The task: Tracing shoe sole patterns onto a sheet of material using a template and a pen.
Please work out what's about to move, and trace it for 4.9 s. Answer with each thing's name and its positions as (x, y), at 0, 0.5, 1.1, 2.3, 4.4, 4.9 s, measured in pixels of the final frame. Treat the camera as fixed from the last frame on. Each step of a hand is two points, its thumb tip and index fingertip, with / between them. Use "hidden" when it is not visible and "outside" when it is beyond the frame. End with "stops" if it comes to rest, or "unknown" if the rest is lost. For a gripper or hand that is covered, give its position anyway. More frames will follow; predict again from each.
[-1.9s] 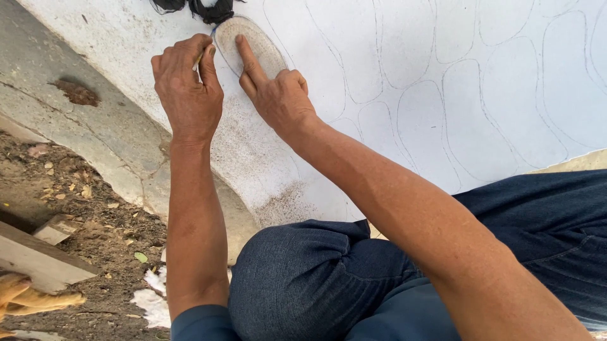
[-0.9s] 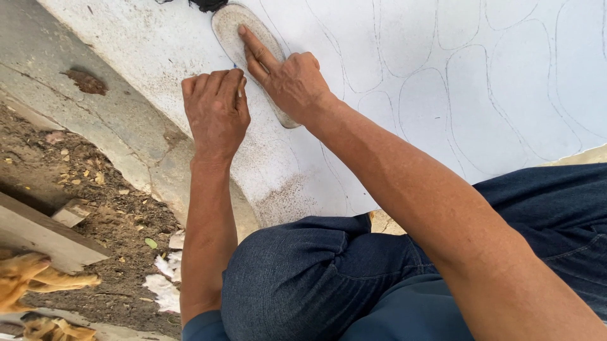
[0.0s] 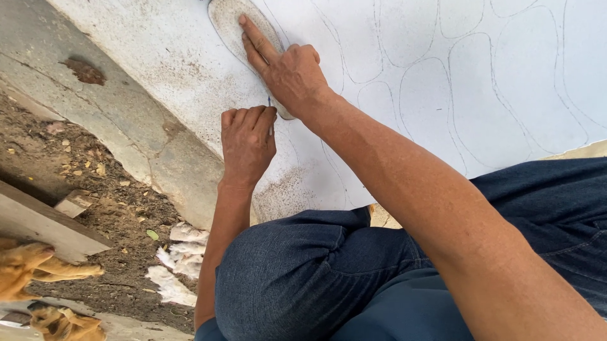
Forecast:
thin pen with blue tip: (270, 114) (284, 121) hidden (259, 135) hidden hidden
left hand: (262, 122)/(274, 114) (277, 126)/(286, 130) (289, 125)/(305, 119) (265, 130)/(265, 125) (265, 135)/(268, 121) (263, 132)/(266, 117)

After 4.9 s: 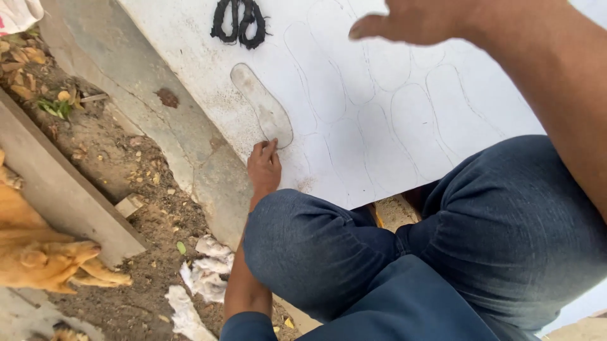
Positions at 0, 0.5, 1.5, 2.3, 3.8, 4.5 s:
left hand: (272, 152)/(274, 140) (164, 180)/(165, 174) (205, 188)/(207, 178) (210, 149)/(210, 144) (268, 140)/(259, 137) (267, 143)/(256, 138)

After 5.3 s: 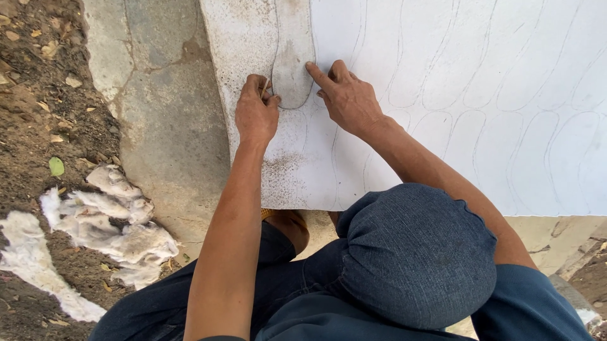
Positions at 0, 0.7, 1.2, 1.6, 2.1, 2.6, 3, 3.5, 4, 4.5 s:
thin pen with blue tip: (266, 88) (263, 90) (266, 87) (277, 78) (296, 61) (305, 67) (308, 40) (304, 29) (302, 25) outside
left hand: (275, 98)/(268, 86) (275, 98)/(266, 86) (277, 96)/(268, 87) (255, 58)/(266, 70) (312, 58)/(306, 60) (320, 68)/(312, 68) (319, 41)/(314, 44) (317, 29)/(309, 33) (313, 26)/(307, 26) outside
right hand: (323, 93)/(311, 64) (325, 94)/(309, 64) (325, 117)/(298, 93) (325, 120)/(300, 96) (322, 118)/(300, 96) (322, 118)/(302, 100) (311, 93)/(299, 79) (307, 81)/(298, 72) (304, 80)/(296, 61) (296, 85)/(280, 38)

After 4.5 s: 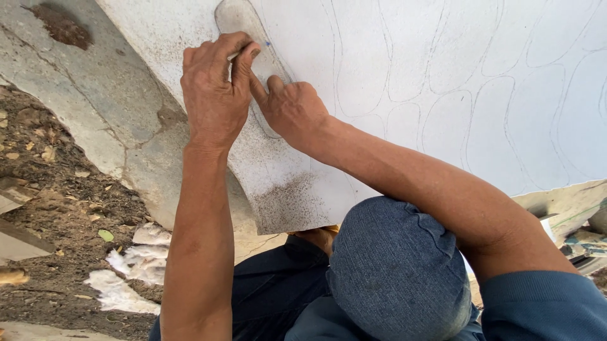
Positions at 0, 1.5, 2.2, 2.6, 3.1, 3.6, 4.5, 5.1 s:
thin pen with blue tip: (246, 51) (195, 33) (232, 83) (250, 105) (258, 134) (270, 152) (298, 147) (290, 162)
left hand: (257, 48)/(253, 45) (206, 40)/(200, 34) (242, 86)/(236, 85) (254, 118)/(254, 116) (257, 146)/(261, 143) (265, 163)/(276, 159) (297, 154)/(301, 154) (293, 144)/(304, 137)
right hand: (283, 110)/(250, 70) (294, 99)/(238, 47) (295, 95)/(239, 46) (294, 97)/(236, 46) (293, 95)/(235, 46) (294, 99)/(237, 48) (294, 99)/(234, 51) (286, 97)/(231, 55)

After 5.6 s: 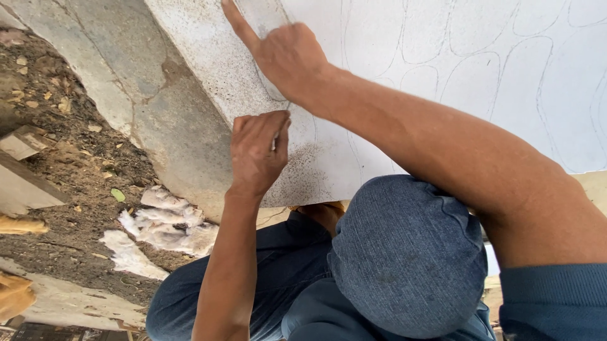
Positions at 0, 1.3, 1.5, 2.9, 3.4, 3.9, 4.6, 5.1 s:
shoe sole template: (268, 21) (268, 21) (268, 21) outside (216, 21) (219, 18) (225, 37) (230, 42)
thin pen with blue tip: (280, 129) (284, 54) hidden hidden hidden hidden hidden (229, 117)
left hand: (285, 119)/(290, 115) (296, 50)/(296, 49) (289, 42)/(284, 28) outside (240, 102)/(243, 96) (250, 101)/(240, 85) (238, 123)/(236, 107) (243, 109)/(245, 110)
right hand: (288, 53)/(231, 8) (302, 102)/(305, 104) (302, 93)/(306, 88) (315, 20)/outside (312, 22)/outside (313, 22)/outside (312, 24)/outside (313, 24)/outside

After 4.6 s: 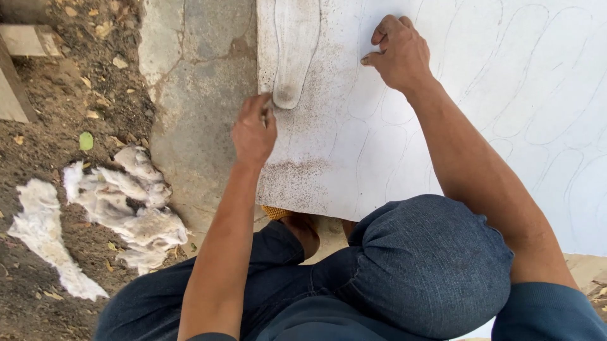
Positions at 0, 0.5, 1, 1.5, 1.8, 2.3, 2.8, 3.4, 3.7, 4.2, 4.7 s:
thin pen with blue tip: hidden (262, 104) (261, 103) (261, 104) (260, 103) (258, 103) (193, 136) (204, 140) (206, 113) (245, 97) (268, 88)
left hand: (268, 112)/(274, 97) (277, 102)/(278, 104) (281, 99)/(281, 99) (279, 98)/(279, 100) (279, 97)/(278, 101) (276, 102)/(275, 101) (198, 119)/(219, 129) (166, 76)/(202, 91) (177, 31)/(211, 44) (215, 57)/(231, 70) (280, 89)/(278, 89)
right hand: (364, 63)/(377, 45) (365, 63)/(380, 47) (365, 62)/(379, 46) (366, 62)/(379, 47) (325, 91)/(318, 65) (318, 104)/(303, 74) (317, 104)/(302, 73) (319, 105)/(301, 72) (317, 104)/(300, 73) (312, 96)/(299, 75) (326, 102)/(307, 77)

